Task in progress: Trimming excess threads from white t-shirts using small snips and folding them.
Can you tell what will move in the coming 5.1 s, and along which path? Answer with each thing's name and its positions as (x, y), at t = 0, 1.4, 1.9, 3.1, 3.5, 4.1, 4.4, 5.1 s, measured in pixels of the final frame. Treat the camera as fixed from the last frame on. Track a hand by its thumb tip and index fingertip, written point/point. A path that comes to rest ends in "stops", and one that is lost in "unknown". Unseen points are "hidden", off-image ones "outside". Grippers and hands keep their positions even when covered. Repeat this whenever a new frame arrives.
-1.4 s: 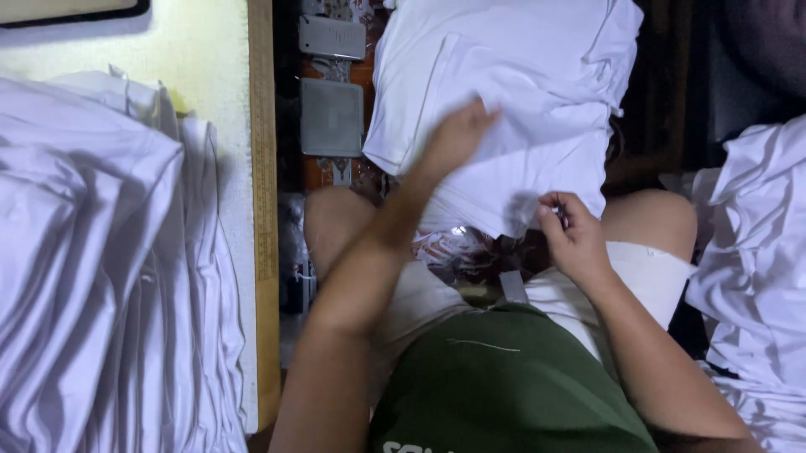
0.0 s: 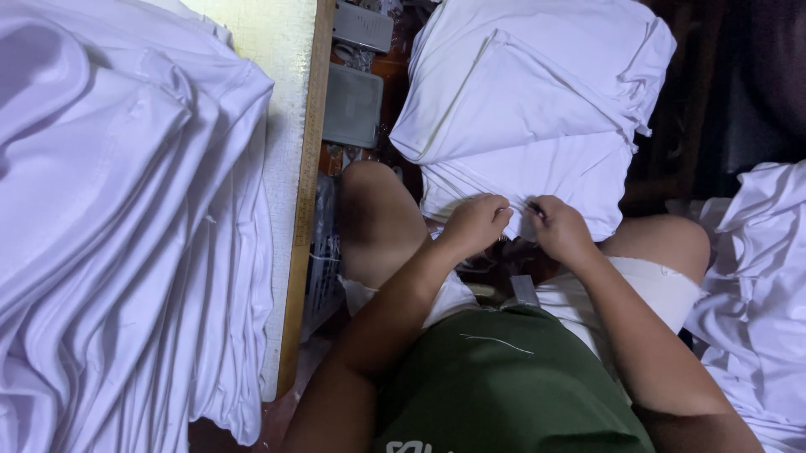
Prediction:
small black thread snips: (536, 210) (597, 171) (587, 155) (560, 195) (565, 191) (556, 189) (561, 193) (563, 193)
white t-shirt: (523, 176) (567, 161) (551, 148) (563, 157) (561, 149) (566, 148) stops
left hand: (509, 208)/(509, 205) (528, 187)/(527, 193) (544, 192)/(542, 191) (537, 177)/(527, 194) (530, 159)/(525, 174) (530, 160)/(525, 170) (525, 159)/(522, 171) (522, 153)/(517, 166)
right hand: (531, 216)/(532, 204) (574, 190)/(574, 180) (565, 178)/(567, 166) (551, 195)/(552, 191) (560, 199)/(563, 187) (553, 194)/(555, 189) (544, 199)/(558, 175) (554, 201)/(564, 183)

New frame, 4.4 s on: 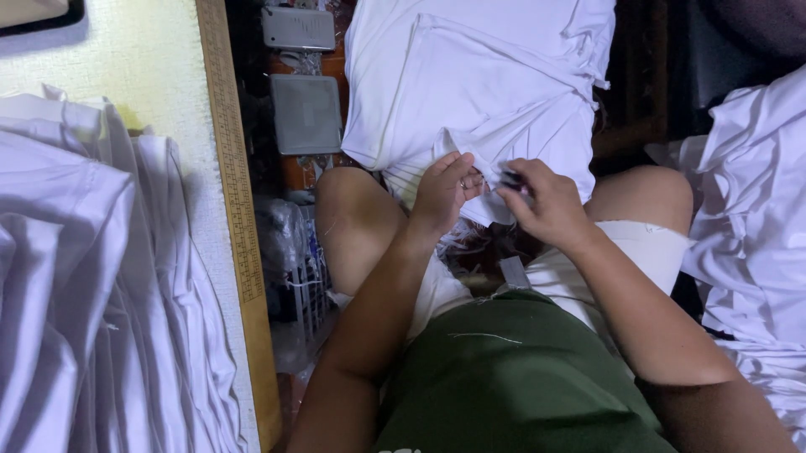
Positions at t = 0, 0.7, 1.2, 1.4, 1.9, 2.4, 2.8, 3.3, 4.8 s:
small black thread snips: (514, 181) (519, 179) (505, 174) (497, 197) (499, 182) (514, 197) (506, 176) (513, 168) (530, 156)
left hand: (471, 152)/(471, 165) (464, 149)/(461, 163) (466, 155)/(467, 164) (466, 151)/(465, 162) (471, 153)/(468, 165) (463, 151)/(462, 163) (458, 151)/(460, 161) (465, 150)/(464, 160) (488, 164)/(494, 168)
right hand: (498, 190)/(507, 163) (510, 189)/(518, 168) (501, 182)/(505, 167) (499, 206)/(498, 191) (499, 187)/(493, 166) (505, 212)/(508, 187) (500, 187)/(508, 166) (499, 178)/(506, 159) (525, 151)/(515, 167)

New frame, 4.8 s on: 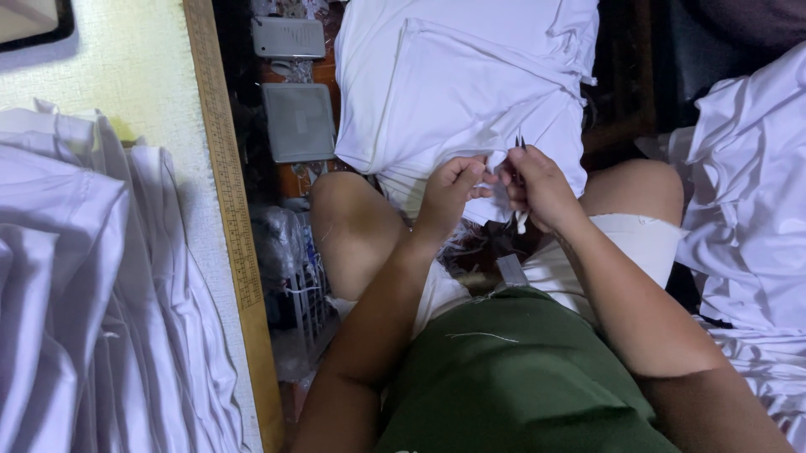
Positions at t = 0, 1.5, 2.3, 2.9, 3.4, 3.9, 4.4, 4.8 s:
small black thread snips: (520, 154) (541, 152) (536, 158) (450, 43) (491, 186) (498, 165) (524, 162) (520, 189)
white t-shirt: (497, 138) (497, 139) (487, 141) (428, 73) (467, 78) stops
white t-shirt: hidden hidden hidden (438, 155) (438, 155) (461, 163) (465, 162) (480, 158)
left hand: (479, 163)/(486, 167) (496, 176)/(492, 170) (470, 193)/(458, 210) (469, 233)/(441, 253) (450, 212)/(445, 223) (501, 215)/(484, 212) (477, 175)/(475, 182) (478, 172)/(479, 184)
right hand: (515, 149)/(506, 166) (519, 151)/(519, 166) (514, 164)/(518, 172) (431, 13)/(445, 24) (478, 200)/(488, 183) (487, 170)/(492, 178) (503, 166)/(499, 164) (501, 191)/(498, 186)

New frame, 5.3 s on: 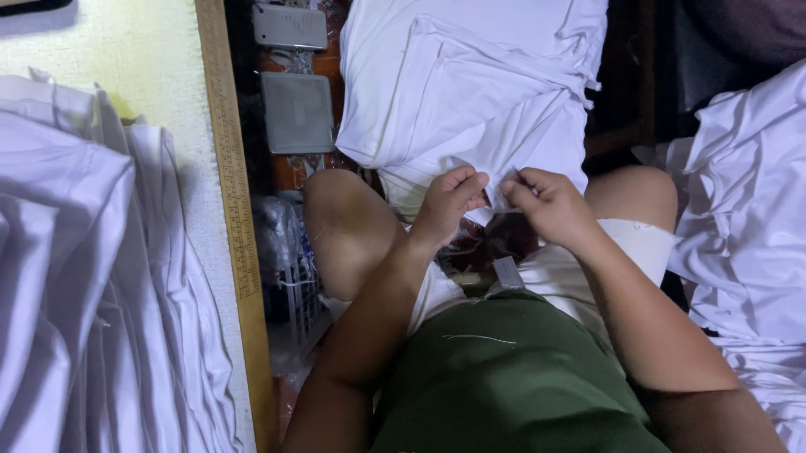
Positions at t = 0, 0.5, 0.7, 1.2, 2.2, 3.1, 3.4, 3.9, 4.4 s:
small black thread snips: (526, 184) (522, 187) (518, 187) (504, 183) (514, 191) stops
right hand: (512, 189)/(507, 198) (518, 201)/(522, 179) (513, 202)/(515, 180) (502, 197)/(507, 181) (506, 197)/(512, 185) (507, 196)/(516, 183) (513, 203)/(522, 185) (507, 204)/(519, 185) (505, 198)/(515, 186)

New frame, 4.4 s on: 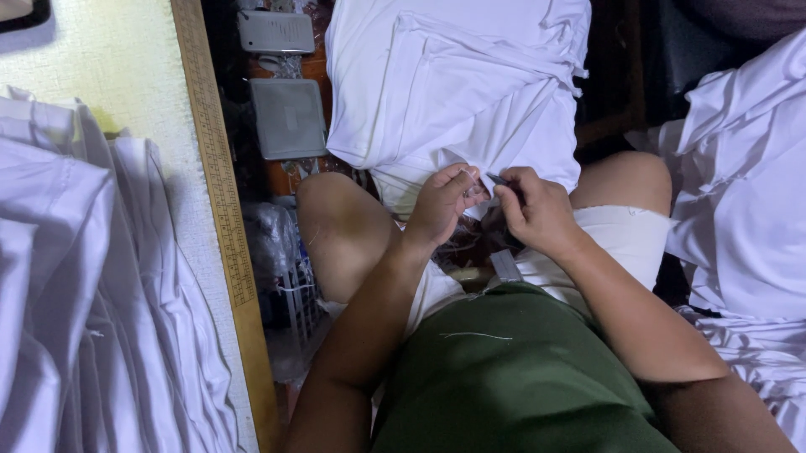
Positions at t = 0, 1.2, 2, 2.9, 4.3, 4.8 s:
small black thread snips: (506, 184) (526, 164) (531, 166) (530, 167) (530, 168) (514, 196)
left hand: (475, 166)/(472, 181) (481, 178)/(495, 168) (501, 178)/(498, 188) (488, 182)/(493, 186) (494, 178)/(502, 178) (498, 182)/(503, 188)
right hand: (498, 189)/(507, 177) (508, 166)/(506, 175) (515, 176)/(513, 177) (510, 180)/(511, 177) (512, 177)/(514, 178) (516, 190)/(510, 203)

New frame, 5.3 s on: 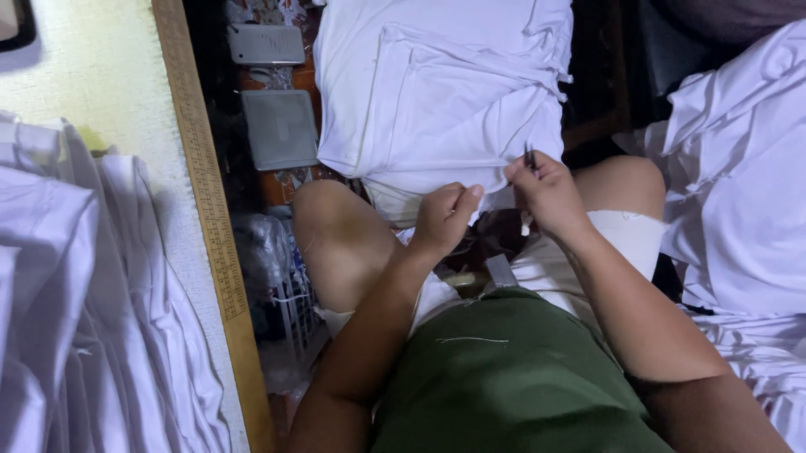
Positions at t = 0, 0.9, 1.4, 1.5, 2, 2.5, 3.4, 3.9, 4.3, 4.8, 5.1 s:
small black thread snips: (529, 161) (482, 201) (499, 179) (512, 175) (495, 203) (505, 184) (471, 192) (487, 173) (480, 180) (473, 182) (466, 175)
white t-shirt: (479, 145) (447, 83) stops
white t-shirt: hidden (487, 162) (477, 151) (479, 151) (485, 155) (485, 144) (469, 154) (470, 151) (476, 143) stops
left hand: (476, 190)/(468, 217) (420, 194)/(423, 195) (467, 197)/(456, 211) (461, 187)/(456, 204) (467, 186)/(461, 209) (457, 168)/(455, 185) (455, 179)/(454, 185) (429, 153)/(431, 160) (421, 151)/(422, 166) (420, 154)/(422, 172) (422, 157)/(426, 174)
right hand: (507, 171)/(509, 178) (472, 206)/(471, 198) (484, 184)/(476, 184) (494, 177)/(489, 178) (484, 206)/(474, 201) (486, 194)/(483, 195) (457, 199)/(458, 198) (486, 178)/(483, 174) (475, 194)/(480, 173) (468, 195)/(474, 174) (461, 187)/(467, 166)

